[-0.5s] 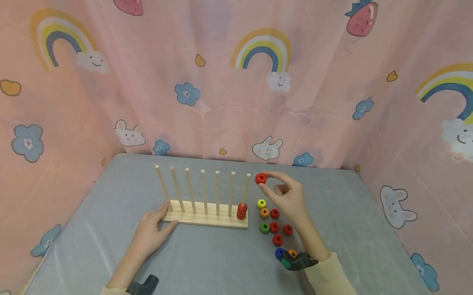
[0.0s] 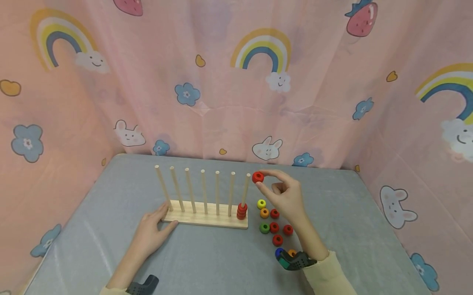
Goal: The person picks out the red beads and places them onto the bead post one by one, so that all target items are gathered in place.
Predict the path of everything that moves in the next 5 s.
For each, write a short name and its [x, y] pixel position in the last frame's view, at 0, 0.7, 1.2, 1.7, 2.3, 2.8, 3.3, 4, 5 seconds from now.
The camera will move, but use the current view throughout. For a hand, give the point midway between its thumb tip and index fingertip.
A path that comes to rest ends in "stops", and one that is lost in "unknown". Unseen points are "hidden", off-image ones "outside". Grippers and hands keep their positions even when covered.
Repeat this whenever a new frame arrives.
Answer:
red wooden bead: [258, 177] [257, 173] [252, 173] [250, 172] [249, 175] [248, 177] [248, 176] [248, 176] [243, 203]
right hand: [264, 178] [263, 174] [259, 173] [257, 173] [255, 176] stops

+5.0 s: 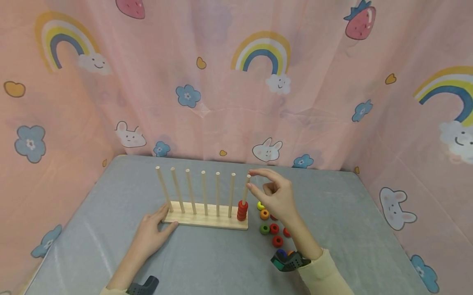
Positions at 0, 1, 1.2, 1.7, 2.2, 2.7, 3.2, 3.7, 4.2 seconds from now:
right hand: [255, 179] [278, 194] [285, 199] [296, 209] [300, 215] [298, 219] [295, 222] [292, 225] [291, 228]

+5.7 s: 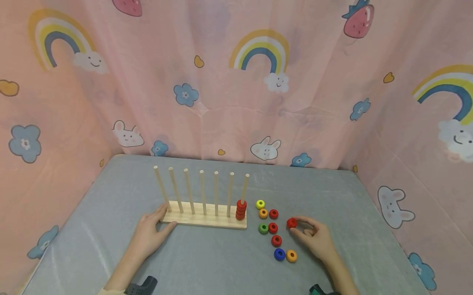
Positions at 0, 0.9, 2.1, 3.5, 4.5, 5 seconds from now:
red wooden bead: [292, 223] [290, 222] [289, 205] [286, 200] [268, 195] [260, 193]
right hand: [296, 223] [294, 221] [294, 205] [291, 201] [273, 195] [266, 193]

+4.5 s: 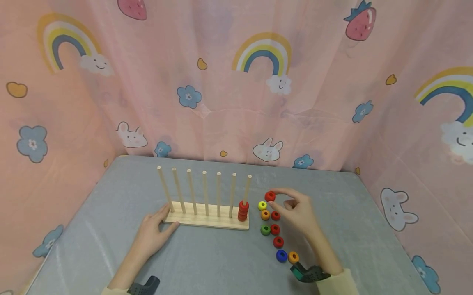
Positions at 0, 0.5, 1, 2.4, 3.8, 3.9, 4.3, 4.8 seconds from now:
red wooden bead: [271, 196] [263, 194] [257, 193] [258, 183] [256, 173] [256, 173] [251, 174] [250, 175]
right hand: [275, 197] [268, 194] [262, 194] [264, 185] [262, 174] [261, 174] [258, 174] [256, 176]

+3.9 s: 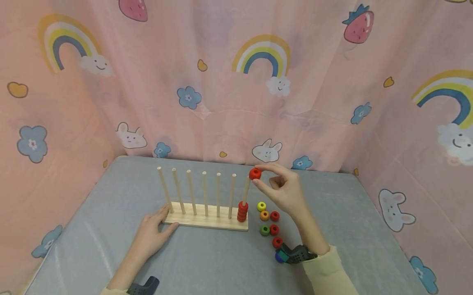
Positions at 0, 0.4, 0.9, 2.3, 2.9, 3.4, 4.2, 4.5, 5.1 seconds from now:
red wooden bead: [255, 174] [251, 174] [249, 176] hidden [249, 178] [244, 202] stops

